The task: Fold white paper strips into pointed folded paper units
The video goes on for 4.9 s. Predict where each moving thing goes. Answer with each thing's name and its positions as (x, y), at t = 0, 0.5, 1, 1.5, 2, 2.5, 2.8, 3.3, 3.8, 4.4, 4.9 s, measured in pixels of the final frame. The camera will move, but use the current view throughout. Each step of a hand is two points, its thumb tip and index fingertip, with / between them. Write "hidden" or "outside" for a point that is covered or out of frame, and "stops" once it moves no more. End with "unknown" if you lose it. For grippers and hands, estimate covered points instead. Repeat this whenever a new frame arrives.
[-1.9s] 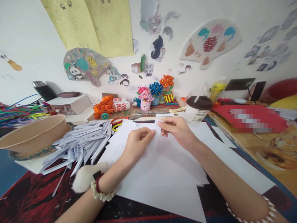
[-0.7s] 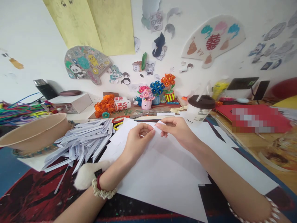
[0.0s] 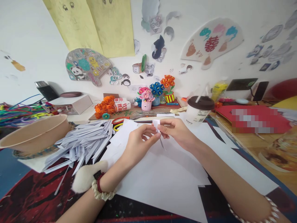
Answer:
creased white paper strip: (159, 132) (155, 142) (153, 148) (156, 142) (161, 143) (157, 140) (157, 141) (160, 141) (161, 142) stops
left hand: (160, 134)/(158, 131) (153, 129)/(150, 134) (149, 132)/(150, 134) (148, 132)/(155, 129) (153, 131)/(155, 128) (151, 126)/(151, 130) (150, 126)/(150, 129) (151, 125)/(151, 132) (152, 126)/(152, 131) (148, 122)/(151, 129) (150, 123)/(149, 133)
right hand: (157, 127)/(158, 131) (154, 129)/(157, 133) (153, 133)/(152, 136) (155, 126)/(158, 133) (156, 126)/(167, 134) (151, 136)/(148, 134) (150, 136)/(148, 135) (151, 132)/(151, 136) (153, 133)/(149, 134) (152, 135)/(151, 136) (152, 135)/(148, 135)

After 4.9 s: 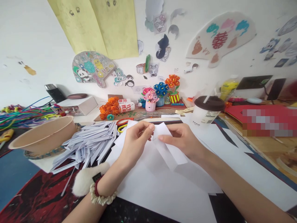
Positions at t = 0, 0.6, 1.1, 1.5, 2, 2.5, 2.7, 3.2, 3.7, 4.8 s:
creased white paper strip: (169, 146) (168, 149) (167, 146) (167, 143) (166, 118) (163, 114) (165, 116) (165, 118) (164, 115) (160, 118)
left hand: (155, 125)/(154, 135) (156, 131)/(149, 146) (154, 128)/(150, 143) (156, 127)/(154, 133) (155, 125)/(153, 130) (158, 127)/(155, 136) (160, 131)/(157, 134) (155, 134)/(161, 137) (158, 129)/(156, 130) (160, 128)/(156, 137)
right hand: (158, 137)/(154, 137) (156, 142)/(158, 143) (158, 138)/(158, 136) (157, 137)/(159, 140) (159, 128)/(157, 130) (160, 128)/(158, 132) (161, 128)/(162, 135) (164, 131)/(171, 139) (161, 132)/(158, 133) (161, 130)/(161, 137)

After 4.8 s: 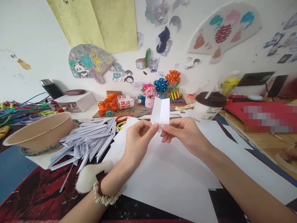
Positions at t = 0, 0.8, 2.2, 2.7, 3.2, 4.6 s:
creased white paper strip: (160, 113) (161, 112) (160, 113) (160, 112) (161, 113) (167, 109)
left hand: (160, 124)/(155, 133) (161, 126)/(155, 135) (162, 126)/(157, 135) (161, 127)/(154, 135) (163, 128)/(155, 135) (168, 130)/(166, 139)
right hand: (161, 126)/(161, 133) (162, 127)/(162, 132) (162, 125)/(162, 133) (162, 125)/(160, 131) (161, 126)/(159, 131) (165, 124)/(168, 130)

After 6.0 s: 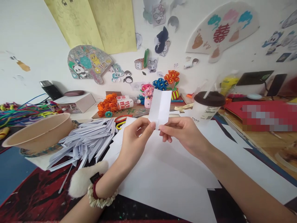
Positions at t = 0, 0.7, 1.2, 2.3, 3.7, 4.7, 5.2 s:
creased white paper strip: (160, 109) (162, 110) (162, 110) (161, 112) (163, 115) (152, 122) (153, 134)
left hand: (155, 124)/(154, 130) (153, 124)/(152, 133) (154, 124)/(152, 133) (155, 126)/(153, 136) (156, 127)/(154, 136) (150, 120)/(149, 126) (150, 125)/(150, 126)
right hand: (159, 127)/(158, 131) (157, 129)/(155, 134) (157, 130)/(153, 132) (157, 135)/(153, 134) (156, 135)/(157, 138) (155, 135)/(152, 141) (155, 129)/(160, 137)

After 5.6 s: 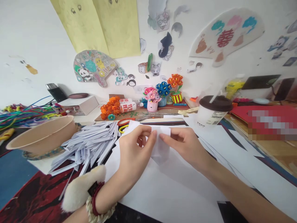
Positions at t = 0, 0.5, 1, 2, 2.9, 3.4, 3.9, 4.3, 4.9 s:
creased white paper strip: (161, 143) (161, 146) (163, 144) (167, 149) (162, 149) (162, 150) (163, 151) (165, 150) (166, 151)
left hand: (156, 133)/(154, 134) (153, 134)/(156, 133) (153, 136)/(163, 132) (159, 134)/(160, 137) (158, 133)/(159, 140) (160, 132)/(157, 142) (160, 132)/(157, 141) (160, 132)/(158, 140) (160, 134)/(157, 138)
right hand: (160, 135)/(179, 145) (158, 137)/(169, 150) (163, 131)/(181, 145) (162, 137)/(183, 145) (157, 146)/(157, 146) (157, 146)/(160, 149) (157, 143)/(171, 150) (159, 140)/(174, 151) (159, 147)/(169, 154)

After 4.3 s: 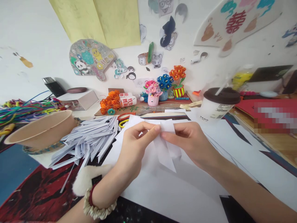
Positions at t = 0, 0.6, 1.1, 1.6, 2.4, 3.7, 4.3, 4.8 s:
creased white paper strip: (167, 144) (168, 146) (167, 146) (168, 145) (168, 145) (173, 147) (176, 148) (157, 109)
left hand: (161, 126)/(159, 134) (161, 128)/(159, 133) (159, 127)/(158, 132) (163, 131)/(158, 136) (163, 131)/(157, 137) (161, 132)/(156, 145) (162, 129)/(158, 140) (153, 123)/(146, 130)
right hand: (161, 135)/(176, 146) (160, 142)/(171, 148) (159, 140)/(175, 148) (160, 137)/(178, 147) (158, 140)/(169, 147) (162, 140)/(167, 146) (164, 141)/(169, 147) (164, 125)/(161, 120)

